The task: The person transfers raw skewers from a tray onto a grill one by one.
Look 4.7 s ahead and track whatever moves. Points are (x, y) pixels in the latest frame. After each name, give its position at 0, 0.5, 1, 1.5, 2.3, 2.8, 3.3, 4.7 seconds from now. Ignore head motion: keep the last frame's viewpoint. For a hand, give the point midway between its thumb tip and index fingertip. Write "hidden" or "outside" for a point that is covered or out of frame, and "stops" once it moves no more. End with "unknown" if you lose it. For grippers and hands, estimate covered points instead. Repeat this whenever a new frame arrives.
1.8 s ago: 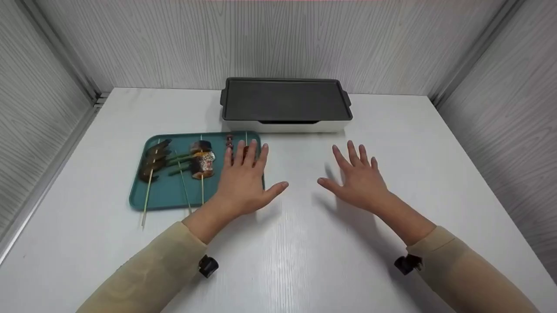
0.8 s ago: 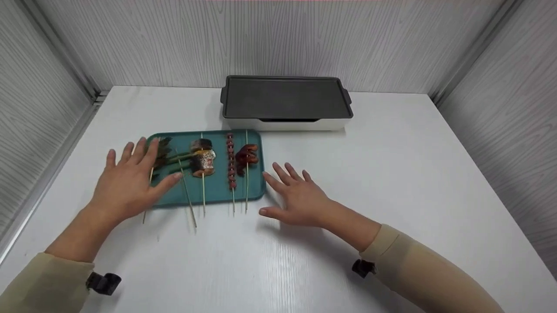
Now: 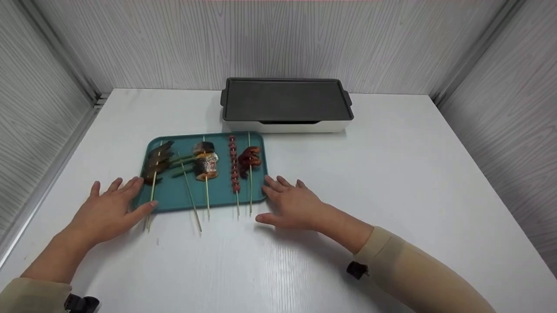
teal tray: (202, 171) (200, 172) (223, 171) (244, 169) (260, 167) stops
dark red octopus skewer: (250, 163) (234, 163) (259, 162) (281, 161) (298, 160) (297, 160) (299, 160) (302, 159)
thin red meat skewer: (235, 167) (209, 168) (239, 168) (264, 166) (280, 165) stops
silver and orange fish skewer: (205, 163) (203, 163) (224, 163) (243, 161) (259, 160) stops
left hand: (145, 188) (144, 190) (162, 188) (187, 186) (206, 182) (206, 182) unknown

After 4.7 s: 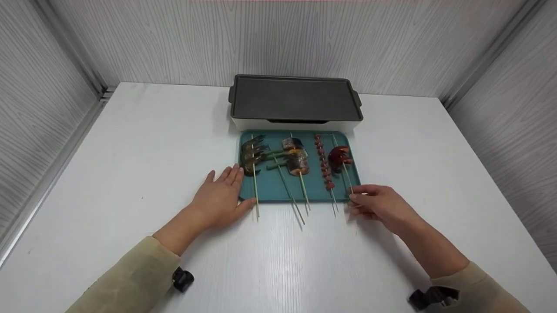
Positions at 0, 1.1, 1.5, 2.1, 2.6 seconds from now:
dark red octopus skewer: (341, 160) (350, 143) (351, 120) (347, 97) (345, 94)
right hand: (346, 190) (361, 180) (360, 156) (352, 124) (349, 114)

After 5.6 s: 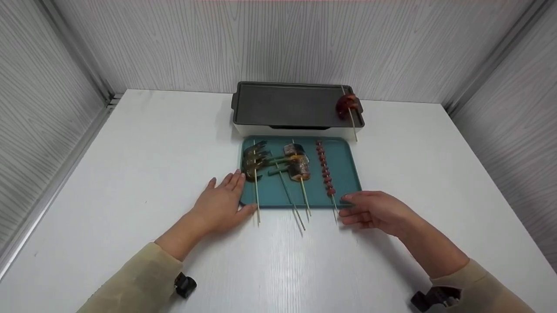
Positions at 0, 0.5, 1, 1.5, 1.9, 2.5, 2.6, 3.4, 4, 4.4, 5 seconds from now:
thin red meat skewer: (326, 170) (326, 170) (328, 171) (329, 169) (331, 169) (334, 167) (333, 167) (337, 150) (337, 126) (336, 110) (332, 103)
right hand: (341, 194) (336, 198) (334, 200) (334, 201) (338, 200) (343, 201) (344, 200) (349, 190) (346, 161) (341, 142) (334, 131)

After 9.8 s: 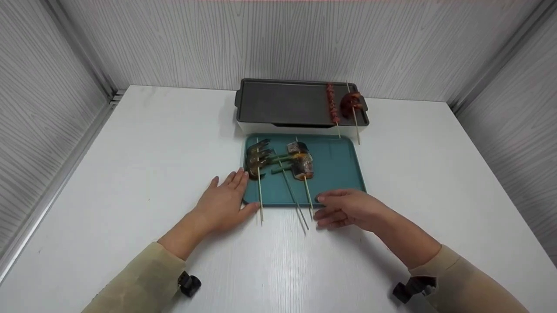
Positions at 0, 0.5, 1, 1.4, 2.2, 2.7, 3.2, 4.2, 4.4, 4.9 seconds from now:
silver and orange fish skewer: (300, 163) (300, 163) (300, 163) (300, 163) (301, 161) (302, 160) (302, 159) (312, 149) (313, 147) (318, 130)
right hand: (315, 195) (311, 195) (309, 195) (309, 196) (309, 198) (309, 195) (313, 195) (324, 190) (326, 190) (328, 174)

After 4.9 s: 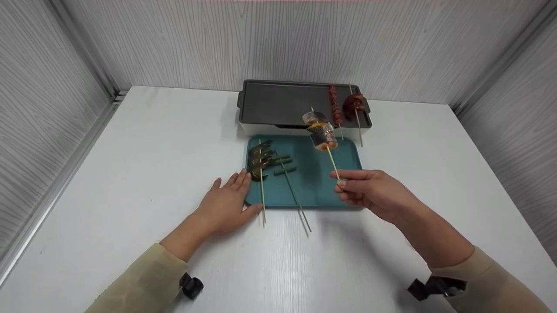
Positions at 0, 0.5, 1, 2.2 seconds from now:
silver and orange fish skewer: (321, 132) (321, 111) (322, 92) (316, 102)
right hand: (331, 176) (329, 149) (323, 125) (314, 126)

